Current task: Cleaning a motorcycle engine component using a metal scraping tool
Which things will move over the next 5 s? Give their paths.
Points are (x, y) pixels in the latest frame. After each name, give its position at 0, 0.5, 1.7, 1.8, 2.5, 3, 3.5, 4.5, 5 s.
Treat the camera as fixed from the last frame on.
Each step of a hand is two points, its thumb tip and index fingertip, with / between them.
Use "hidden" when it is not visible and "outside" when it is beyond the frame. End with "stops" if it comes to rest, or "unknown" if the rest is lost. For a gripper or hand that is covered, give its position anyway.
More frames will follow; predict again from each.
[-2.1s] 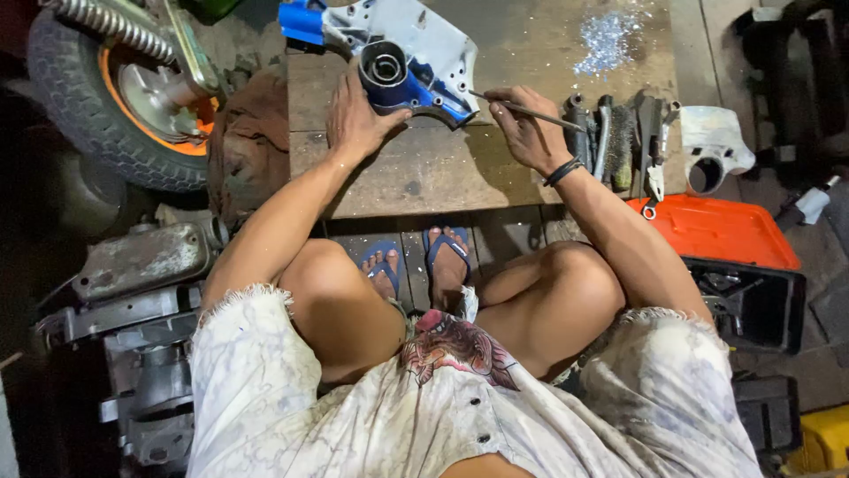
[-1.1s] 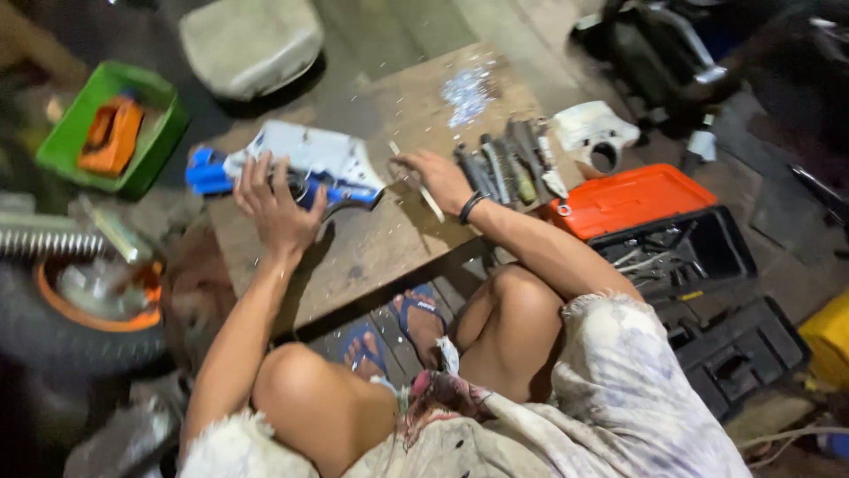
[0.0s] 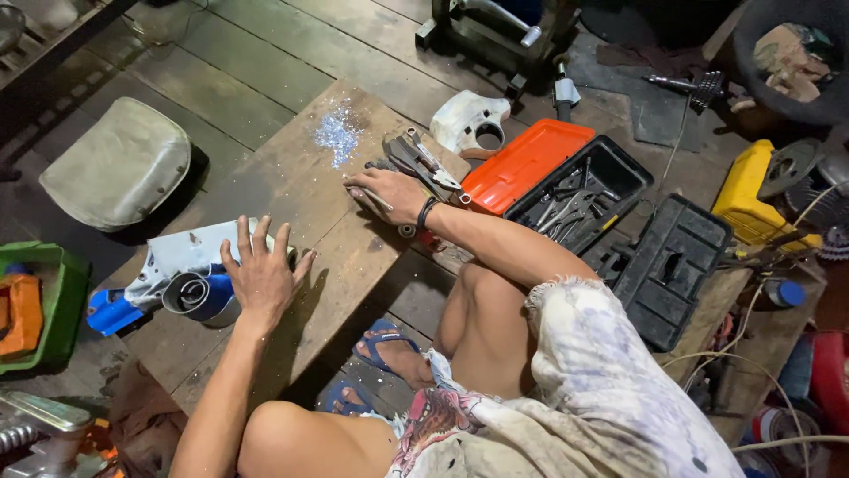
blue and silver metal motorcycle housing: (194, 271) (195, 271) (194, 271) (193, 271) (187, 273) (186, 277) (192, 278) (241, 233) (240, 234)
long thin metal scraper: (371, 195) (376, 179) (393, 179) (391, 180) (320, 216) (301, 221) (309, 223) (321, 215) (320, 206)
left hand: (308, 255)/(285, 229) (314, 261)/(292, 237) (321, 262)/(301, 239) (318, 261)/(297, 240) (287, 284)/(263, 257) (214, 294)/(135, 286) (231, 288)/(165, 293) (253, 271)/(222, 232) (247, 266)/(218, 237)
right hand: (353, 192)/(348, 184) (358, 182)/(356, 181) (374, 175)/(372, 172) (373, 178)/(370, 174) (326, 243)/(336, 240) (328, 246)/(335, 241) (318, 251)/(322, 244) (302, 252)/(302, 246) (300, 248)/(305, 246)

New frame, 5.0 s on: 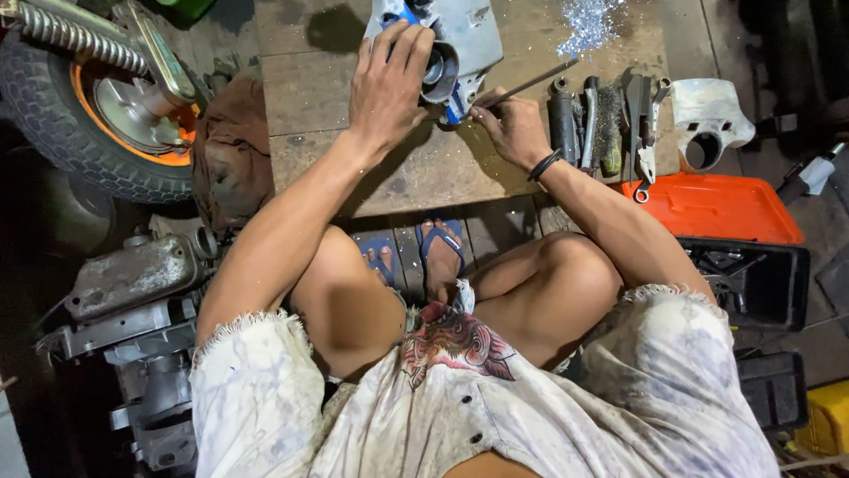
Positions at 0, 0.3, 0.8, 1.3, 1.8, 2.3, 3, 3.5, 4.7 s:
long thin metal scraper: (527, 84) (516, 94) (532, 98) (536, 92) (518, 98) (517, 96) (517, 109) (528, 107) (537, 85)
left hand: (418, 82)/(429, 31) (408, 71)/(426, 27) (427, 101)/(422, 27) (432, 105)/(422, 25) (431, 103)/(423, 24) stops

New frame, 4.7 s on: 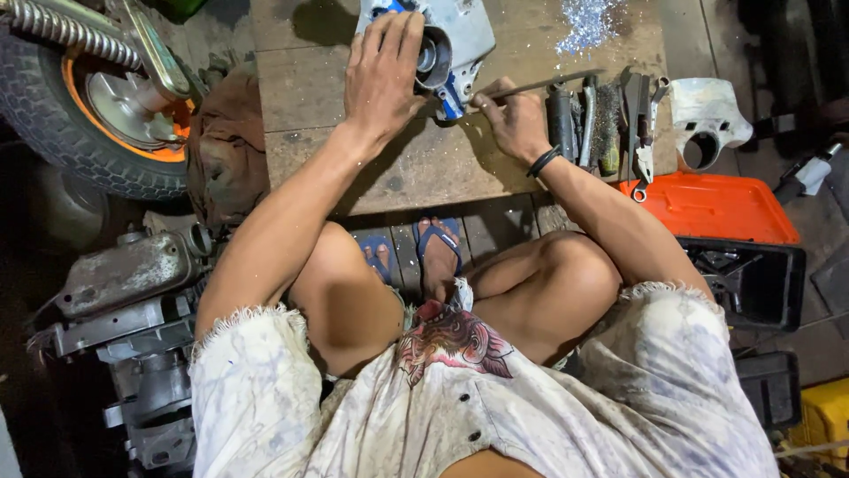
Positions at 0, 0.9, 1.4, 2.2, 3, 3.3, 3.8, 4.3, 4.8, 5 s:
long thin metal scraper: (537, 85) (531, 84) (526, 74) (521, 75) (524, 69) (513, 68) (524, 72) (532, 74) (545, 77) (532, 80)
left hand: (430, 96)/(420, 18) (431, 95)/(421, 14) (433, 92)/(440, 5) (430, 71)/outside (426, 67)/outside (443, 85)/outside (435, 86)/(443, 3) (437, 87)/outside (437, 87)/outside (436, 88)/outside

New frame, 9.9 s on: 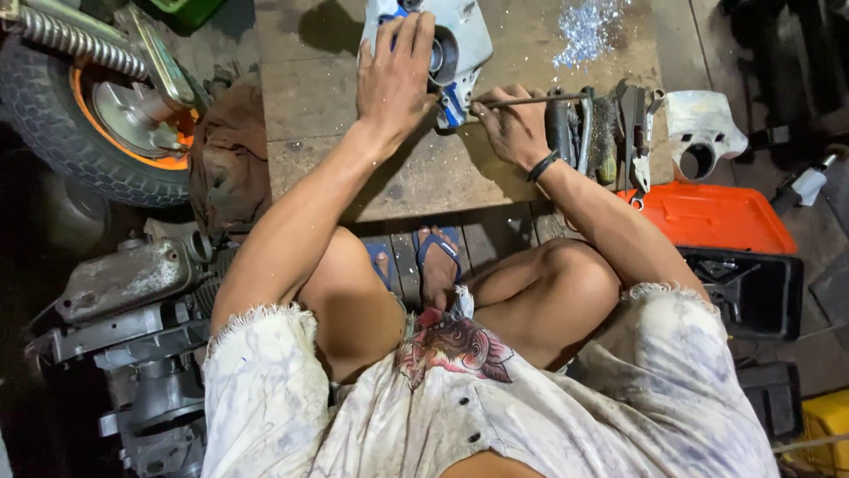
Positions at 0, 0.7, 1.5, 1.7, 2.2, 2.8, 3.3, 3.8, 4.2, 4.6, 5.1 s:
long thin metal scraper: (531, 101) (515, 101) (533, 97) (531, 95) (523, 91) (512, 95) (518, 92) (508, 105) (506, 112) (507, 110) (521, 112)
right hand: (474, 104)/(477, 107) (474, 109)/(476, 112) (475, 102)/(478, 104) (478, 103)/(476, 106) (468, 108)/(470, 107) (466, 109)/(469, 110) (467, 105)/(472, 109) (465, 115)/(478, 120) (479, 123)/(481, 120) (465, 118)/(479, 123) (470, 113)/(479, 115)

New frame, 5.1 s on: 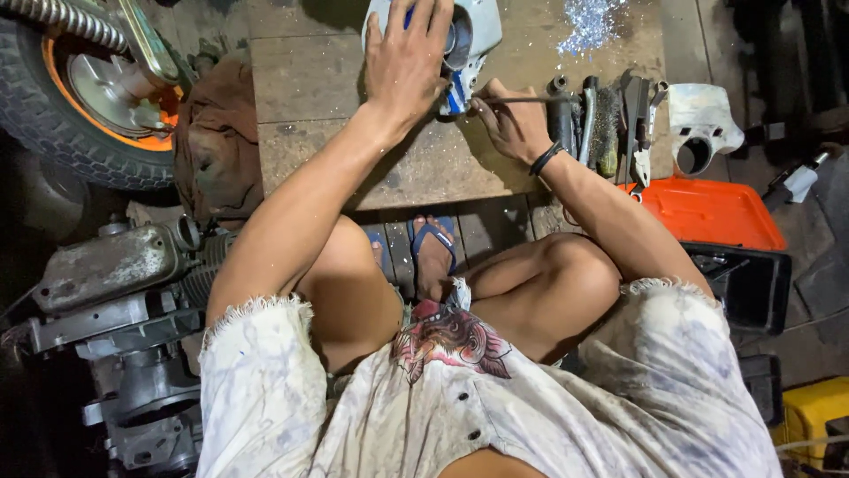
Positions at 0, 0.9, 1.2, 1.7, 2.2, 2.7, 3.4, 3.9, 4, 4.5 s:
long thin metal scraper: (525, 100) (531, 80) (521, 91) (535, 87) (535, 89) (548, 90) (539, 90) (540, 76) (553, 72) (551, 73)
right hand: (473, 99)/(482, 102) (474, 97)/(483, 100) (469, 103)/(477, 105) (482, 95)/(491, 103) (479, 96)/(485, 101) (483, 92)/(483, 98) (477, 102)/(480, 105) (476, 97)/(481, 102) (487, 84)/(486, 88) (485, 87)/(488, 93)

